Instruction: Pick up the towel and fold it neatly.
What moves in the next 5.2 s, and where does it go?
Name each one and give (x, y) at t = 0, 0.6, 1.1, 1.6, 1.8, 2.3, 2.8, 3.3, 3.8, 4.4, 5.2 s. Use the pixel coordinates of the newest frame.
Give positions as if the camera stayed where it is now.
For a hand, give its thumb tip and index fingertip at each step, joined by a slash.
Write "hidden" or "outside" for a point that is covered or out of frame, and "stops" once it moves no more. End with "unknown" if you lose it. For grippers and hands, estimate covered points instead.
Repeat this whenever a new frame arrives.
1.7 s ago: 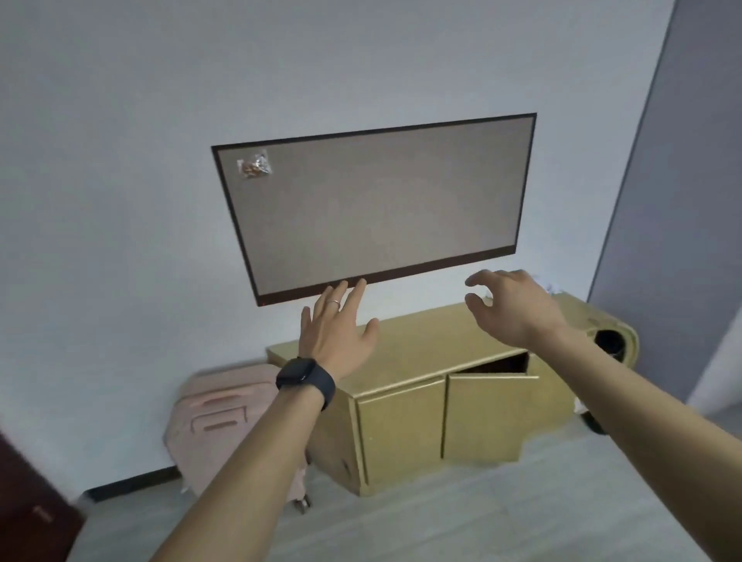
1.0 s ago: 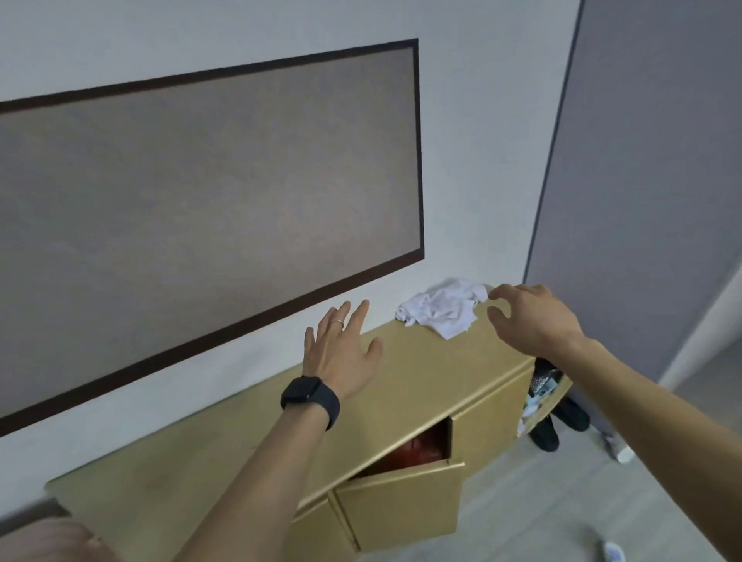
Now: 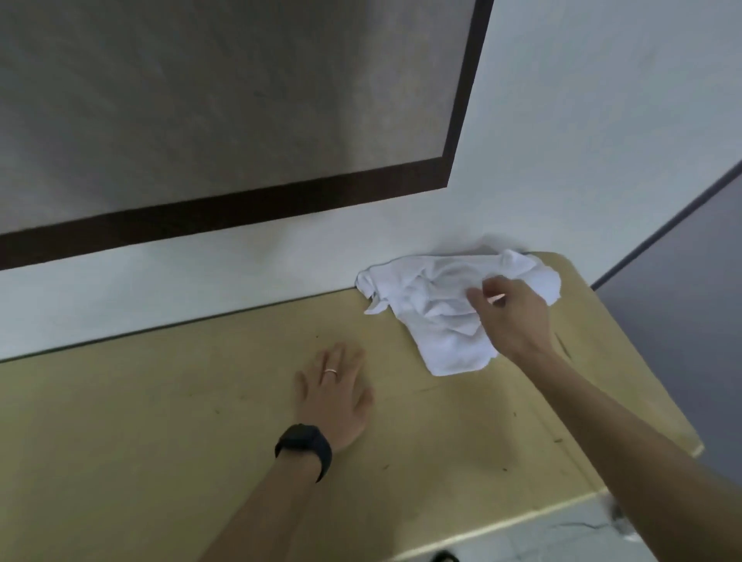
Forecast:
white towel with small red label: (459, 294) (380, 207) hidden outside (130, 412) (247, 538) (272, 488) (273, 487) (276, 484) (274, 484) (246, 493)
left hand: (368, 386)/(361, 346) (256, 141)/outside unknown
right hand: (470, 288)/(477, 294) (304, 14)/(279, 23) unknown

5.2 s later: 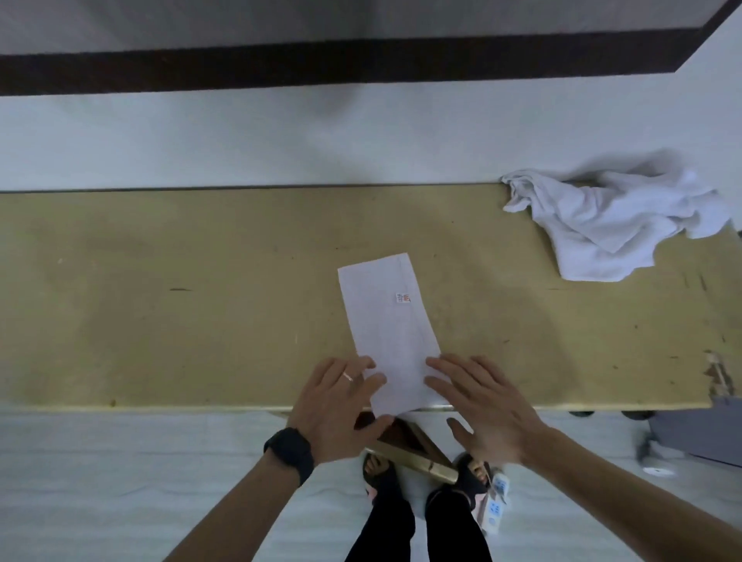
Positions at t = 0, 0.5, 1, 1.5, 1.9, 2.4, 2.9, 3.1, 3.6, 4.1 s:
white towel with small red label: (390, 331) (400, 341) (401, 309) (402, 306) (394, 297) hidden hidden hidden hidden hidden
left hand: (387, 413)/(377, 380) (365, 407)/(376, 398) (373, 277)/(367, 281) (378, 278)/(351, 285) (374, 291)/(357, 279) unknown
right hand: (452, 423)/(433, 380) (437, 408)/(429, 394) (434, 276)/(432, 282) (426, 276)/(446, 282) (406, 280)/(416, 278) unknown

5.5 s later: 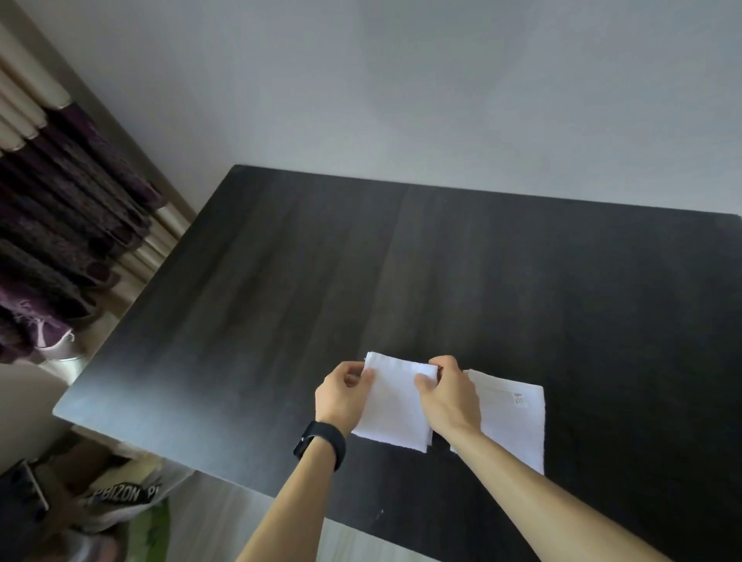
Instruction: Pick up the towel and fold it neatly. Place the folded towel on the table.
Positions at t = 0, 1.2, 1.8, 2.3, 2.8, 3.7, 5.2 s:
white towel with small red label: (395, 401) (430, 428) hidden hidden hidden hidden hidden
left hand: (370, 367)/(368, 366) (488, 322)/(478, 255) unknown
right hand: (424, 372)/(432, 363) (615, 312)/(621, 269) unknown

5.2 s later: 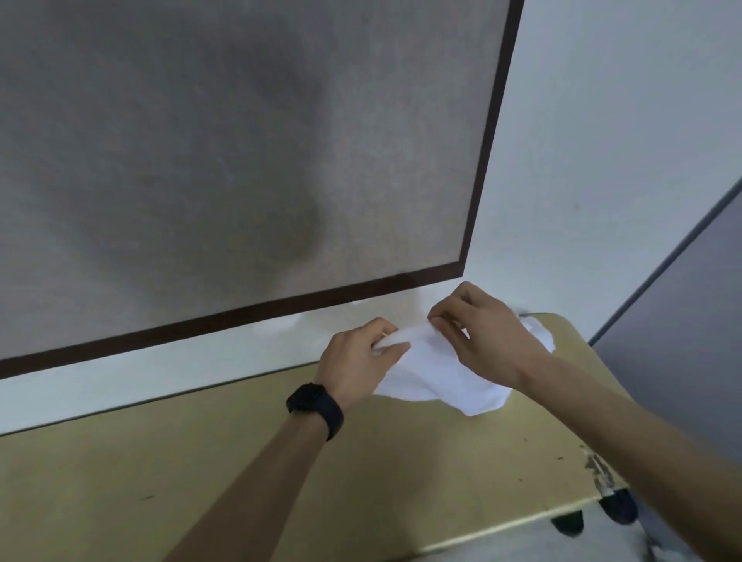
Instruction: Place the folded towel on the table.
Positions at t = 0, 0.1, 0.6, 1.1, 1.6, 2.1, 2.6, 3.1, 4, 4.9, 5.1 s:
plain white towel: (427, 366) (400, 384) (298, 477) (301, 423) (327, 503) (335, 484) (335, 484) (332, 485) (324, 465) (307, 475) (311, 472)
left hand: (405, 341)/(395, 341) (372, 356)/(364, 353) (202, 453)/(209, 441) (208, 431)/(214, 424) (257, 553)/(257, 548) (266, 463)/(267, 460) (266, 462)/(270, 460) (293, 486)/(296, 468) outside/(299, 526) (278, 457)/(277, 461) (279, 451)/(277, 457)
right hand: (437, 321)/(431, 320) (415, 332)/(413, 333) (398, 425)/(380, 414) (395, 417)/(387, 407) (400, 531)/(393, 524) (385, 439)/(383, 438) (384, 438)/(380, 437) (349, 476)/(356, 465) outside/(330, 517) (320, 438)/(321, 437) (323, 433)/(327, 436)

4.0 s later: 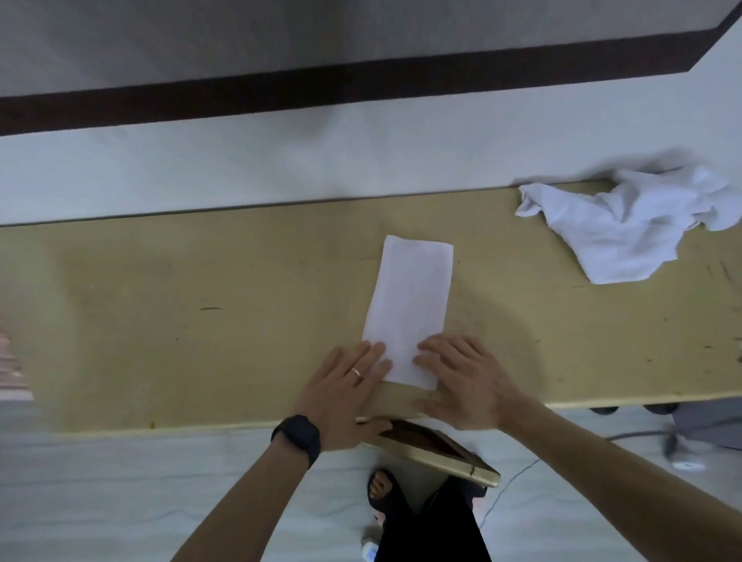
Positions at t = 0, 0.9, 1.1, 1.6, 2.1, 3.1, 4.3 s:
plain white towel: (409, 308) (392, 313) (393, 312) (396, 313) (319, 242) hidden hidden
left hand: (387, 417)/(383, 361) (366, 289)/(363, 293) (363, 284)/(359, 291) (371, 295)/(348, 299) (286, 250)/(277, 247) unknown
right hand: (417, 400)/(419, 359) (417, 277)/(415, 277) (418, 273)/(418, 278) (407, 289)/(438, 281) (339, 205)/(344, 207) unknown

